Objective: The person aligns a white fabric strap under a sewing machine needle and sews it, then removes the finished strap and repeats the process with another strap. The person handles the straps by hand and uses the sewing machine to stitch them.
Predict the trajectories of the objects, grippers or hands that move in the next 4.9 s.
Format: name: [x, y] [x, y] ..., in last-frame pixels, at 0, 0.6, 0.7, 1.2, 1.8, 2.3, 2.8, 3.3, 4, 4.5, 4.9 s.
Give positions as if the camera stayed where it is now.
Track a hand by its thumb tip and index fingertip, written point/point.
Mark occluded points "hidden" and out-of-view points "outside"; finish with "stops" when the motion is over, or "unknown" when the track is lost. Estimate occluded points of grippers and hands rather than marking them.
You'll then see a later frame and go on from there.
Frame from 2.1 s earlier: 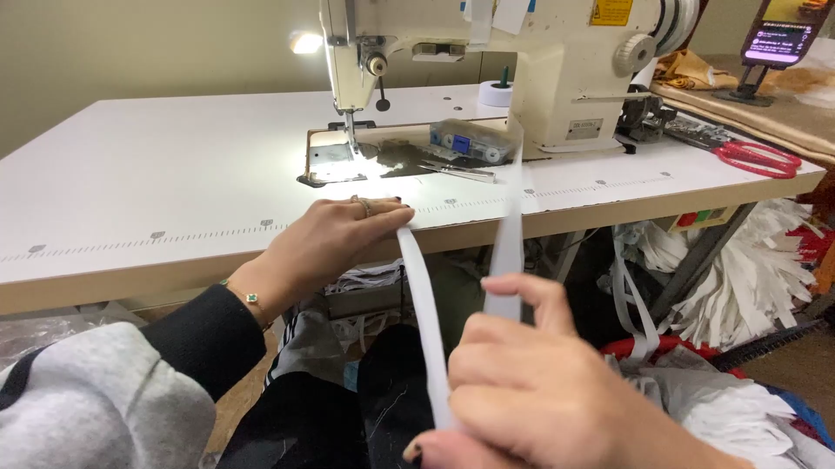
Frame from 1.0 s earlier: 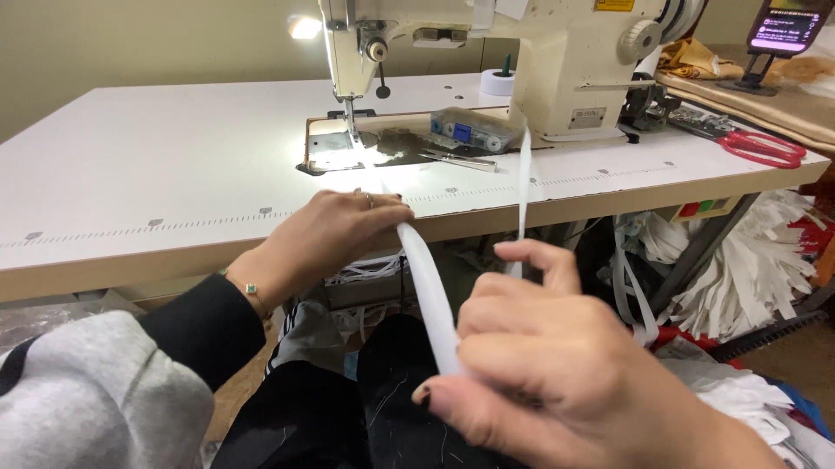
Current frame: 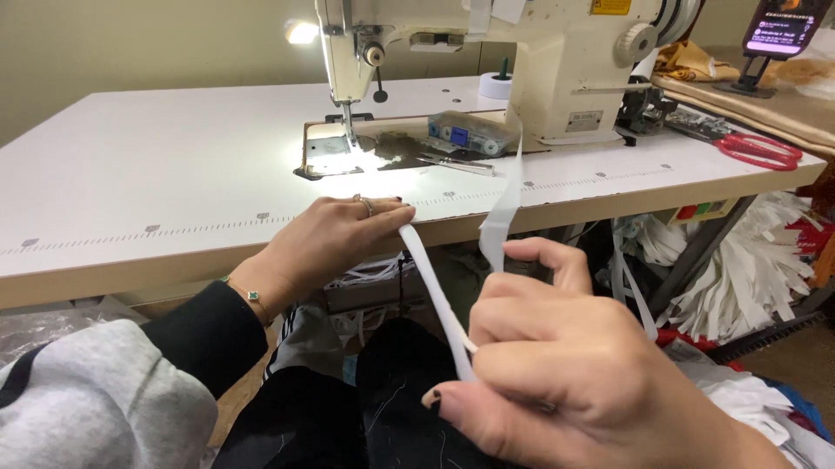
white fabric strip: [437, 300] [417, 294] [425, 312] [426, 307] [424, 316] [456, 286] [423, 311] [438, 291] [424, 306] [430, 297] [426, 311]
white cord: [465, 339] [443, 397] [449, 379] [444, 368] [445, 385] hidden hidden hidden [452, 376] [450, 373] [448, 371]
left hand: [368, 230]/[414, 211] [368, 223]/[409, 209] [358, 229]/[412, 211] [393, 238]/[419, 217] [366, 228]/[414, 203] [382, 211]/[407, 208] [367, 229]/[419, 210] [378, 204]/[406, 207] [371, 225]/[411, 202] [387, 202]/[407, 198] [385, 233]/[415, 211]
right hand: [444, 390]/[535, 415] [410, 440]/[507, 449] [408, 431]/[508, 431] [405, 437]/[499, 451] [415, 458]/[508, 452] [475, 371]/[524, 419] [401, 439]/[497, 448] [454, 382]/[544, 395] [410, 419]/[518, 431] [435, 404]/[532, 408] [407, 427]/[513, 438]

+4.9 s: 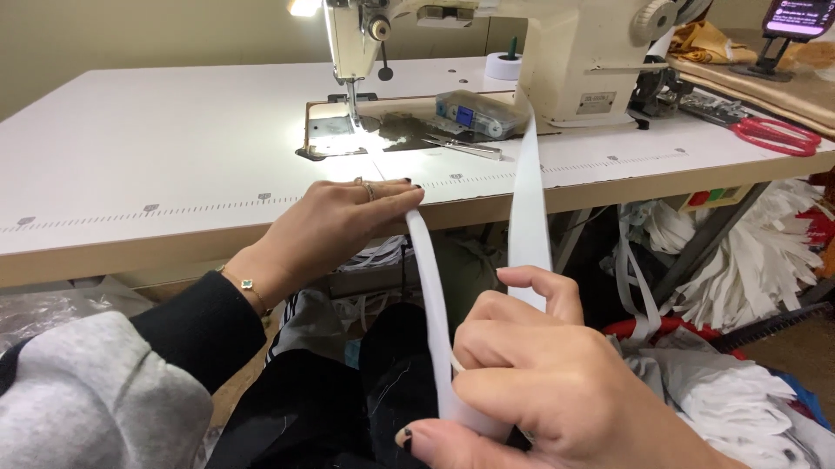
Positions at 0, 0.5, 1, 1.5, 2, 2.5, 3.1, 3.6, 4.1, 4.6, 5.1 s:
white fabric strip: [433, 300] [442, 279] [457, 137] [431, 290] [432, 275] [419, 274] [416, 259] [424, 225] [414, 251] [424, 268] [430, 264]
white cord: [455, 361] [522, 310] [583, 263] [449, 344] [473, 307] [450, 316] [449, 284] [450, 252] [439, 294] [446, 307] hidden
left hand: [390, 219]/[421, 196] [393, 208]/[419, 180] [390, 173]/[364, 197] [354, 224]/[422, 206] [393, 215]/[407, 206] [385, 218]/[410, 179] [383, 203]/[407, 187] [397, 171]/[398, 165] [393, 178]/[374, 193] [368, 204]/[409, 184] [382, 190]/[405, 176]
right hand: [415, 419]/[527, 433] [423, 374]/[514, 405] [525, 67]/[528, 124] [412, 398]/[507, 415] [438, 348]/[525, 377] [416, 366]/[501, 388] [423, 332]/[514, 360] [430, 294]/[528, 327] [412, 351]/[500, 370] [412, 354]/[507, 377] [429, 343]/[507, 378]

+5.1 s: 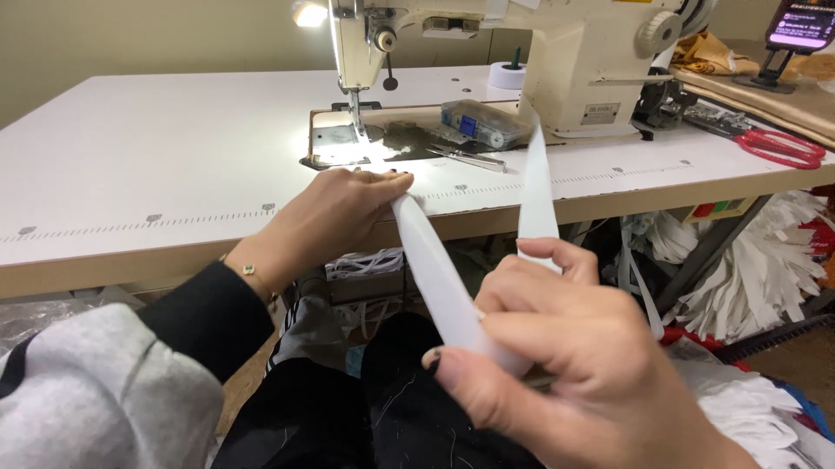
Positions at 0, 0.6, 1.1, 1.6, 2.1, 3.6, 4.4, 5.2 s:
white fabric strip: [437, 276] [439, 264] [421, 267] [426, 199] [435, 225] [373, 269] stops
white cord: hidden hidden [434, 292] [502, 318] hidden [537, 297] [569, 245] [575, 249]
left hand: [389, 199]/[411, 185] [408, 214]/[415, 204] [383, 221]/[420, 200] [388, 177]/[399, 193] [511, 328]/[494, 298] [570, 273]/[561, 222] [594, 28]/[614, 71] [715, 32]/[719, 101]
right hand: [443, 366]/[523, 403] [421, 353]/[507, 382] [404, 363]/[469, 379] [424, 220]/[444, 267] [444, 262]/[462, 296] [613, 358]/[601, 388] [573, 421]/[565, 434] [522, 399]/[503, 417]

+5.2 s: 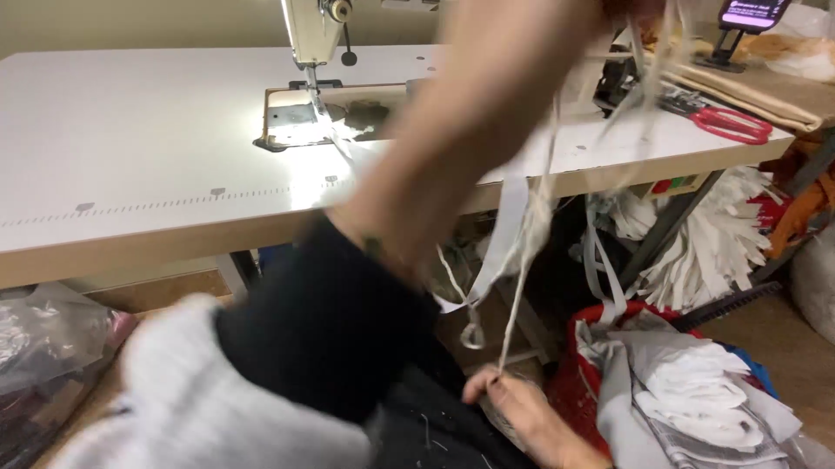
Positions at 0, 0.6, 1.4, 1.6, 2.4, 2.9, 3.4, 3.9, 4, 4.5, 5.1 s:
white fabric strip: [483, 280] [483, 280] [381, 241] [374, 247] [349, 246] [384, 359] [459, 300] [410, 275] [396, 286] [398, 289] [437, 206]
white cord: [538, 228] [579, 277] [431, 222] [432, 211] [425, 225] [440, 348] [442, 323] [444, 306] [422, 333] [438, 351] [512, 340]
left hand: outside/[667, 71] [554, 392]/[541, 364] [428, 253]/[423, 261] [410, 279]/[413, 283] [409, 313]/[389, 293] [348, 249]/[348, 217] [370, 198]/[386, 194] [359, 209]/[382, 192] [369, 216]/[383, 192] [353, 207]/[379, 182] [361, 171]/[360, 180]

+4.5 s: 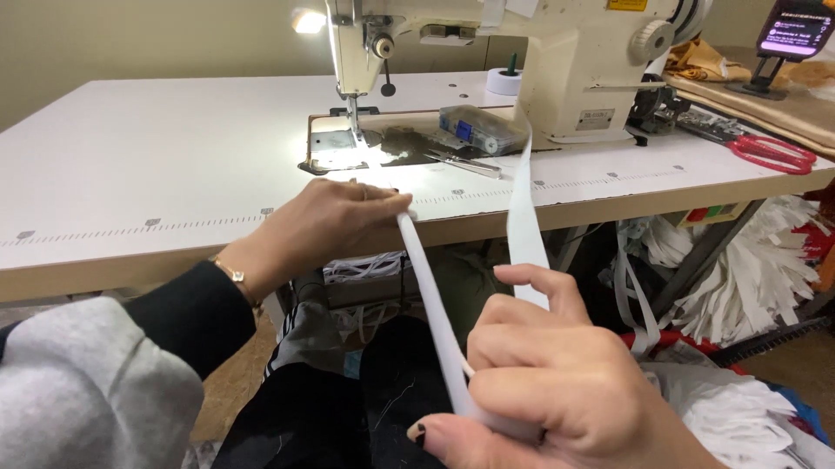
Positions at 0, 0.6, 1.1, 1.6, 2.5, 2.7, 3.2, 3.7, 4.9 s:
white fabric strip: [433, 306] [471, 230] [432, 311] [449, 301] [434, 318] [449, 321] [465, 273] [429, 299] [434, 312]
white cord: [467, 369] [541, 362] hidden hidden [455, 391] [477, 371] hidden hidden hidden
left hand: [387, 226]/[413, 203] [396, 192]/[394, 200] [395, 235]/[417, 219] [393, 231]/[420, 209] [374, 227]/[421, 208] [394, 233]/[421, 216] [399, 194]/[398, 207] [393, 238]/[418, 204] [392, 224]/[414, 211]
right hand: [421, 418]/[537, 429] [493, 265]/[536, 343] [406, 426]/[523, 436] [444, 399]/[560, 419] [414, 467]/[540, 459] [435, 418]/[552, 431] [480, 342]/[541, 394] [416, 402]/[513, 421] [407, 417]/[528, 436]

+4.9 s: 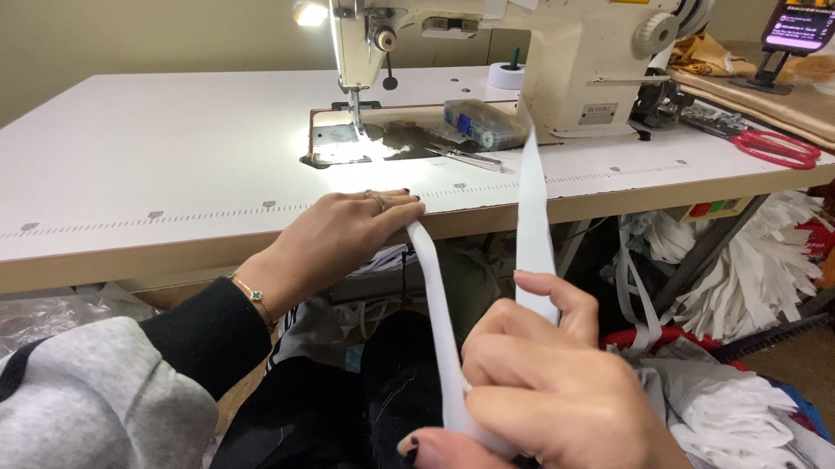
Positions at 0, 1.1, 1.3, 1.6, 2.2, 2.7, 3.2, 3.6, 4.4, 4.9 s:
white fabric strip: [438, 313] [446, 308] [445, 290] [437, 290] [440, 290] [448, 295] [437, 284] [425, 273] stops
left hand: [395, 223]/[417, 210] [398, 222]/[418, 209] [385, 194]/[402, 199] [374, 206]/[414, 181] [380, 207]/[414, 184] [378, 214]/[424, 191] [388, 205]/[409, 199] [377, 223]/[415, 210] [376, 215]/[416, 193] [386, 212]/[413, 186]
right hand: [412, 418]/[533, 438] [429, 405]/[545, 441] [450, 385]/[523, 420] [436, 388]/[524, 409] [444, 380]/[525, 400] [445, 384]/[531, 409] [433, 364]/[495, 404] [404, 345]/[458, 390] [422, 348]/[495, 396] [428, 348]/[498, 390]

